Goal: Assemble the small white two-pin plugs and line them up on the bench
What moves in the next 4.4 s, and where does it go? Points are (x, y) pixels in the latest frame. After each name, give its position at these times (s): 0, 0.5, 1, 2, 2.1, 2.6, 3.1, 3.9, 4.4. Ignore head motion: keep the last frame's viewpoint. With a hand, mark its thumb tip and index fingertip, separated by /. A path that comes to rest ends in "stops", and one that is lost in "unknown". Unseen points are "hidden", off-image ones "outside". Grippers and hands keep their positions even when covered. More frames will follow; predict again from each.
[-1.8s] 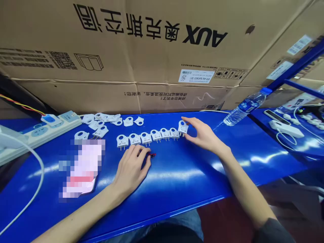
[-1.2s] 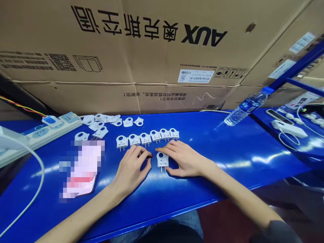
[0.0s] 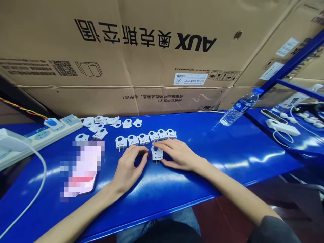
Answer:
left hand: (146, 154)/(148, 152) (146, 156)/(148, 159) (149, 156)/(152, 158) (148, 156)/(150, 157) (148, 156)/(149, 156) (147, 156)/(149, 155) (148, 156)/(148, 157) stops

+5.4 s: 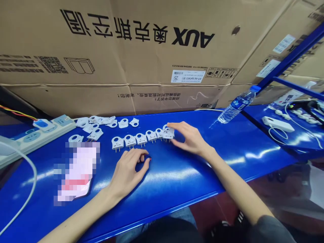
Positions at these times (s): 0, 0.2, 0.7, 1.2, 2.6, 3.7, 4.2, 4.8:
white two-pin plug: (168, 133) (178, 127) (179, 132) hidden (179, 132) stops
white two-pin plug: (170, 133) (170, 133) (170, 133) (170, 133) (158, 156) (159, 155) (156, 159) (156, 160)
small red component: hidden hidden hidden hidden hidden (145, 164) (150, 162) (151, 161)
left hand: (148, 158)/(149, 155) (148, 159)/(151, 155) (147, 159)/(151, 158) (148, 159)/(152, 159) (146, 159)/(147, 159) (141, 162)/(140, 166) (146, 160)/(147, 161) (150, 159)/(147, 161)
right hand: (172, 139)/(165, 126) (181, 133)/(176, 121) (184, 138)/(175, 124) (171, 142)/(165, 127) (160, 166)/(152, 147) (160, 166)/(152, 148) (159, 170)/(151, 152) (157, 171)/(149, 153)

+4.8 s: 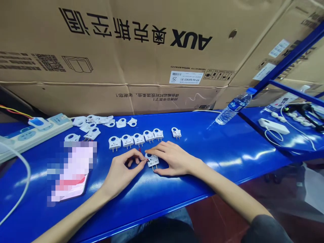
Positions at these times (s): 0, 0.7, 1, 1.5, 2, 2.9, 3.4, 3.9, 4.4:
white two-pin plug: (152, 160) (151, 159) (151, 159) (152, 160) (152, 161) (152, 161) (153, 158) (168, 132) (167, 133)
left hand: (147, 159)/(144, 161) (147, 158)/(141, 161) (147, 158)/(145, 159) (147, 158)/(145, 160) (149, 159)/(145, 161) (150, 160)/(148, 159) (150, 160)/(148, 158) (146, 162)/(148, 158) (139, 157)/(140, 154)
right hand: (154, 171)/(146, 153) (152, 168)/(144, 151) (152, 169)/(145, 151) (152, 168)/(145, 152) (152, 168)/(144, 153) (152, 168)/(145, 153) (153, 166)/(148, 150) (168, 137)/(166, 122) (168, 137)/(164, 128)

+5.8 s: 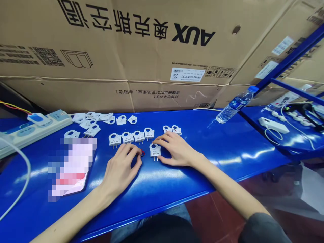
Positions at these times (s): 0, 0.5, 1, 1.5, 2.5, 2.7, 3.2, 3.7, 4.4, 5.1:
white two-pin plug: (155, 151) (153, 152) (152, 152) (152, 152) (155, 156) (154, 156) (153, 154) (153, 154) (152, 155) (151, 156)
small red component: (142, 154) (144, 155) (142, 155) (144, 154) (150, 156) (151, 156) (151, 155) (151, 154) hidden hidden
left hand: (139, 154)/(141, 155) (142, 153)/(143, 155) (140, 154)/(141, 156) (142, 154)/(144, 154) (147, 157)/(149, 158) (148, 157)/(150, 158) (150, 156)/(149, 157) (149, 155)/(146, 157) (149, 156)/(146, 155) (149, 155)/(145, 159)
right hand: (158, 157)/(152, 144) (158, 158)/(151, 146) (156, 158)/(150, 147) (156, 158)/(150, 148) (158, 164)/(152, 148) (157, 163)/(149, 147) (157, 158)/(148, 145) (157, 157)/(148, 146) (156, 159)/(148, 146) (154, 161)/(147, 148)

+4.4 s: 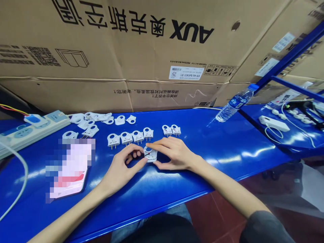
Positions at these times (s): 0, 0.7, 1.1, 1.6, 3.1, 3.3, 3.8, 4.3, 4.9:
white two-pin plug: (151, 155) (149, 156) (151, 153) (157, 135) (158, 132) stops
white two-pin plug: (148, 132) (148, 132) (148, 132) (148, 132) (148, 132) (148, 132) (148, 134) (148, 138) (149, 154)
left hand: (148, 157)/(145, 155) (147, 156)/(144, 159) (148, 155)/(146, 156) (143, 152)/(143, 149) (139, 154)/(141, 153) (139, 155)/(141, 153) (140, 154)/(141, 153) (139, 152)/(141, 152) (141, 153)/(143, 152)
right hand: (155, 159)/(147, 146) (153, 162)/(146, 148) (155, 158)/(146, 146) (161, 140)/(157, 128) (163, 135)/(159, 132) (160, 138)/(155, 132) (154, 148)/(151, 145) (154, 148)/(149, 142) (155, 159)/(144, 149)

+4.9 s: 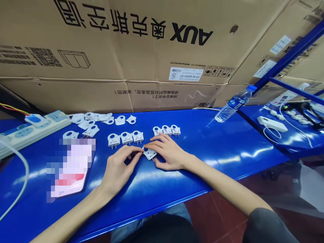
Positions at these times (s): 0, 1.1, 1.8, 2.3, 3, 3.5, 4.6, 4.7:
white two-pin plug: (149, 153) (149, 152) (149, 154) (150, 146) (151, 136) (149, 134) stops
small red component: hidden (146, 154) (147, 153) (147, 146) hidden hidden hidden hidden
right hand: (155, 159)/(144, 148) (152, 157)/(144, 144) (152, 158)/(144, 145) (153, 152)/(149, 141) (155, 141)/(154, 139) (151, 137)/(151, 135) (144, 144)/(142, 142) (145, 144)/(142, 142)

